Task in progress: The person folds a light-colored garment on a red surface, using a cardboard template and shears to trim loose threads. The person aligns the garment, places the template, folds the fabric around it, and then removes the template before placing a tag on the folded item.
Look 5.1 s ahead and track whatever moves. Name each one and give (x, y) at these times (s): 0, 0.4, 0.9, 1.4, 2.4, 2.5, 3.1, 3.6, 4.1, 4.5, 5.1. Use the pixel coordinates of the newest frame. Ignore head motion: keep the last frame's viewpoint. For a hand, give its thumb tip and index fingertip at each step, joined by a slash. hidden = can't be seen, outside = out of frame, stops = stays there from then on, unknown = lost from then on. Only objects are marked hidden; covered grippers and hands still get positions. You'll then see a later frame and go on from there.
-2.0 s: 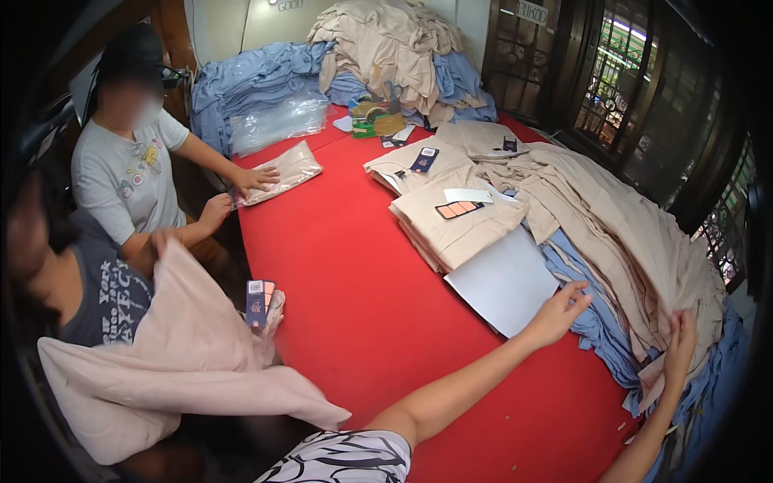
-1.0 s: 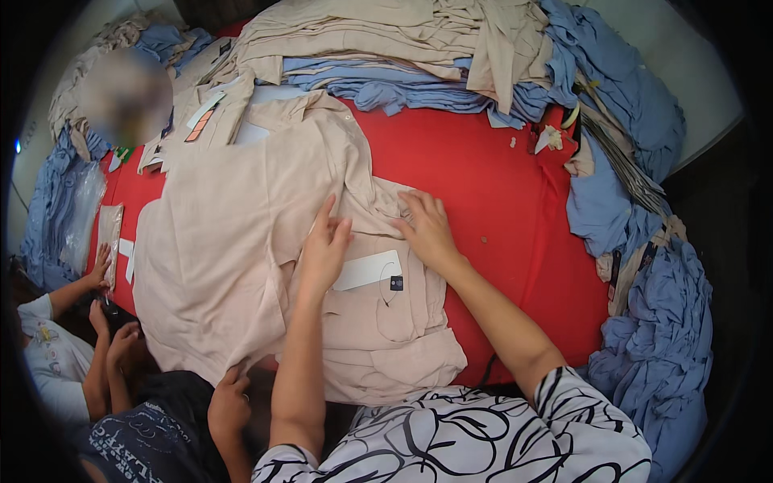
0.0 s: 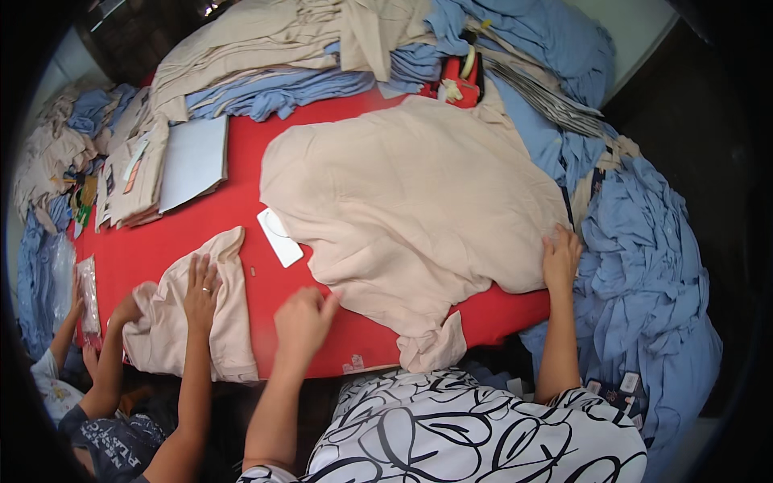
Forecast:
beige long-sleeved shirt: (411, 211) (399, 231) (387, 250) (392, 255) (373, 243) (363, 229) (342, 248) (306, 269) (300, 275) stops
cardboard folding template: hidden hidden hidden (547, 89) (534, 65) (550, 208) (458, 215) (368, 267) (327, 267) (373, 218) (376, 218)
left hand: (341, 300)/(318, 308) (282, 339)/(270, 315) (264, 189)/(265, 176) (310, 200)/(313, 180) (296, 145)/(294, 122) (263, 126)/(246, 94) (254, 210)/(244, 210) (256, 320)/(238, 316) (244, 331)/(230, 320) (294, 301)/(288, 287) (272, 326)/(274, 327)
right hand: (545, 240)/(555, 227) (528, 283)/(535, 279) (472, 147)/(470, 135) (471, 129)/(474, 124) (612, 103)/(601, 91) (522, 166)/(516, 158) (498, 183)/(503, 178) (388, 200)/(390, 193) (324, 216)/(331, 207) (400, 160)/(410, 164) (400, 168)/(413, 165)

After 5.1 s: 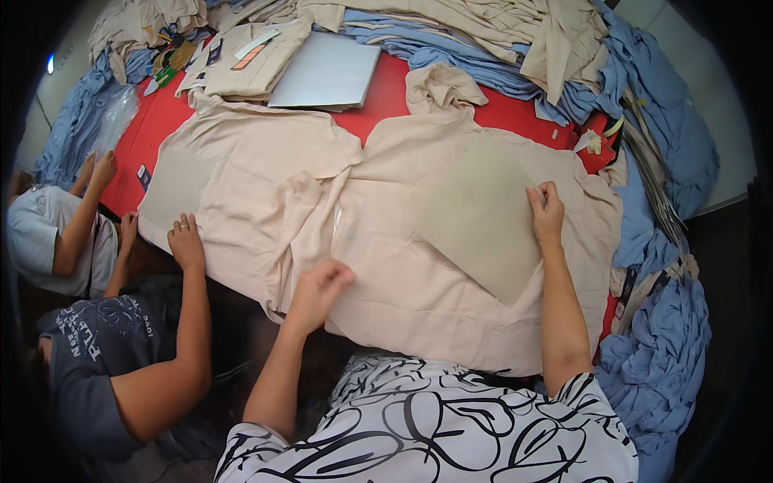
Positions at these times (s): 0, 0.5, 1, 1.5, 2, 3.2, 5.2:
beige long-sleeved shirt: (465, 248) (465, 248) (465, 248) (465, 248) (465, 248) (462, 255) (481, 292)
cardboard folding template: (481, 220) (398, 245) (394, 240) (385, 241) (401, 242) (337, 241) (374, 290)
left hand: (350, 276)/(349, 277) (362, 340)/(350, 326) (322, 297)/(296, 250) (317, 298)/(297, 251) (414, 257)/(398, 217) (393, 262)/(371, 226) (390, 273)/(379, 243)
right hand: (529, 189)/(537, 192) (417, 201)/(435, 189) (411, 189)/(429, 181) (402, 189)/(419, 180) (420, 194)/(432, 178) (395, 175)/(388, 154) (540, 257)/(543, 251)

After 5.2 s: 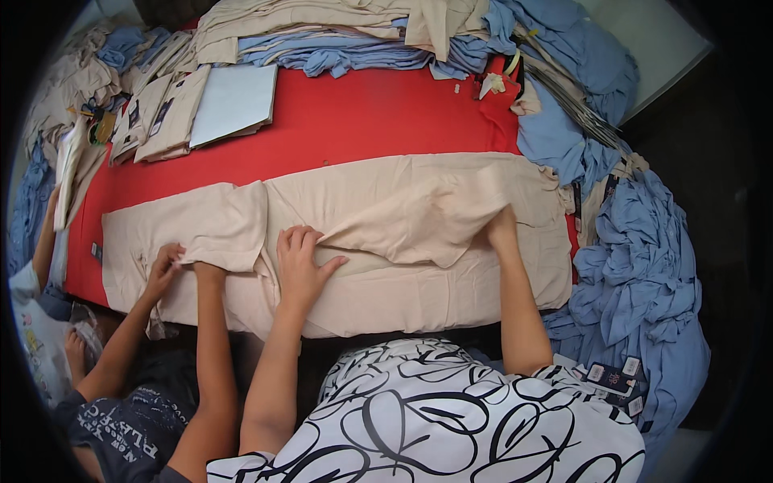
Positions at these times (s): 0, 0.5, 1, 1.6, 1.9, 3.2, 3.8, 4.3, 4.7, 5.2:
beige long-sleeved shirt: (417, 242) (414, 248) (415, 240) (428, 236) (425, 239) (436, 240) (420, 242) (409, 242) (418, 226) (425, 206)
left hand: (337, 262)/(317, 238) (337, 260)/(315, 236) (394, 255)/(383, 232) (458, 285)/(456, 282) (458, 304)/(457, 297) (354, 235)/(357, 223) (366, 210)/(360, 191) (286, 223)/(284, 212) (283, 132)/(279, 126) (282, 154)/(280, 147)
right hand: (474, 200)/(475, 195) (468, 180)/(473, 168) (429, 259)/(422, 250) (429, 247)/(419, 230) (410, 236)/(414, 230) (481, 245)/(471, 238) (462, 147)/(457, 147) (448, 143)/(448, 134) (459, 14)/(459, 14) (462, 33)/(461, 38)

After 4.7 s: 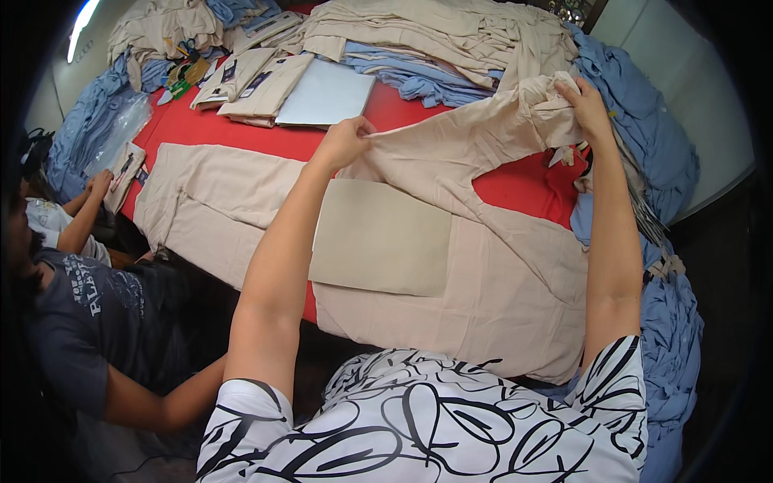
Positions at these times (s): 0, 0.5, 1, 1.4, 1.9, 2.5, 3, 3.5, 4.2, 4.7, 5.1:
beige long-sleeved shirt: (465, 266) (473, 256) (455, 273) (458, 276) (468, 271) (473, 275) (472, 278) (467, 282) stops
left hand: (372, 141)/(369, 133) (364, 159)/(365, 153) (362, 225)/(367, 219) (419, 286)/(415, 279) (426, 286)/(422, 275) (429, 273)/(427, 270) (428, 271)/(424, 269) (429, 274)/(427, 272) (431, 272)/(429, 270) (424, 263)/(426, 264) (423, 264)/(423, 264)
right hand: (555, 83)/(555, 83) (553, 103)/(551, 107) (504, 316)/(504, 310) (506, 331)/(500, 326) (431, 291)/(426, 286) (436, 274)/(436, 269) stops

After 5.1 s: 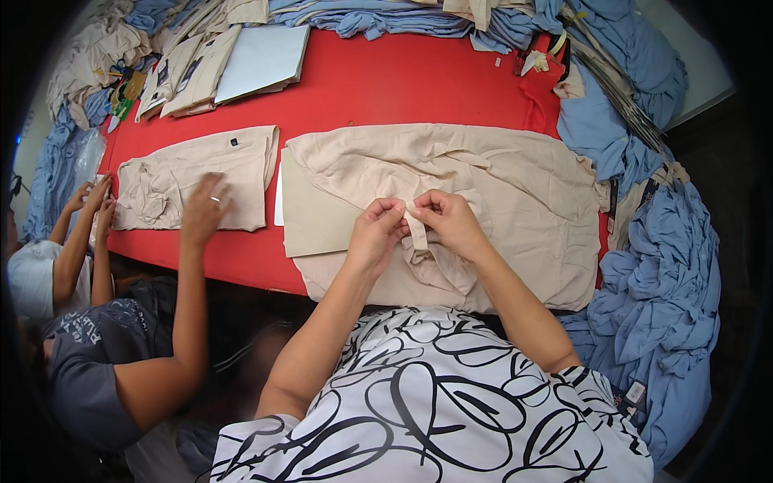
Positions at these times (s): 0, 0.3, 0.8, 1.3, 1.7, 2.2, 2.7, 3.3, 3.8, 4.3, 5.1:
beige long-sleeved shirt: (447, 215) (447, 214) (458, 212) (447, 215) (443, 213) (444, 215) (430, 212) (428, 215) (435, 210) (430, 206) (446, 214)
left hand: (399, 204)/(399, 204) (401, 204)/(402, 204) (405, 226)/(399, 206) (362, 234)/(350, 182) (348, 225)/(342, 194) (333, 231)/(325, 188) (296, 147)/(285, 146) (287, 142)/(277, 138) (316, 259)/(268, 230) (313, 263)/(291, 231) (333, 240)/(346, 189)
right hand: (413, 210)/(414, 210) (413, 214)/(414, 212) (416, 214)/(419, 215) (486, 308)/(477, 303) (545, 220)/(546, 207) (576, 186)/(575, 173) (568, 171)/(574, 157) (560, 170)/(564, 153) (343, 255)/(327, 237) (336, 235)/(321, 220) (558, 175)/(571, 161)

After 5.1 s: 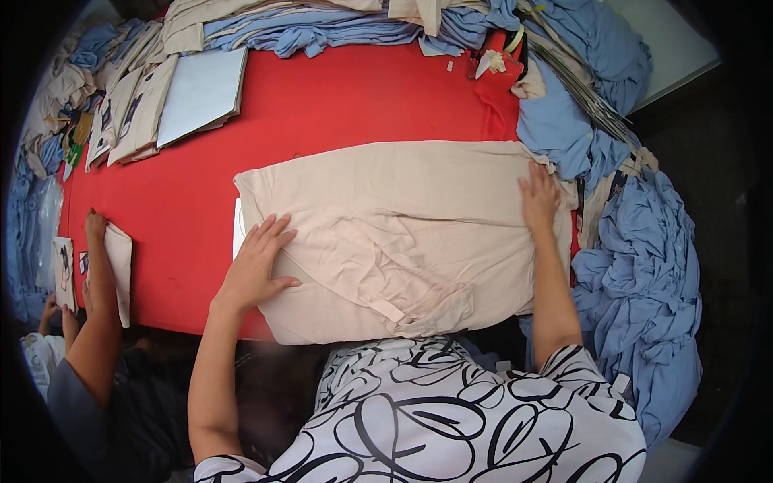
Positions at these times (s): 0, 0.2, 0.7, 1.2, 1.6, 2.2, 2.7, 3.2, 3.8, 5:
beige long-sleeved shirt: (405, 239) (402, 239) (401, 244) (404, 241) (392, 215) (419, 195) (395, 197) (366, 195) (385, 196) (382, 194)
left hand: (294, 284)/(298, 231) (294, 284)/(302, 234) (291, 283)/(293, 244) (290, 282)/(291, 251) (286, 268)/(277, 244) (258, 231)/(258, 213) (262, 228)/(267, 211) (272, 214)/(271, 208) (270, 203)/(269, 199) (404, 244)/(383, 220)
right hand: (518, 177)/(530, 161) (530, 172)/(540, 158) (484, 216)/(474, 196) (393, 341)/(390, 337) (451, 181)/(461, 163) (552, 162)/(556, 158) (530, 169)/(537, 157) (298, 93)/(298, 88) (444, 153)/(436, 145) (411, 216)/(417, 211)

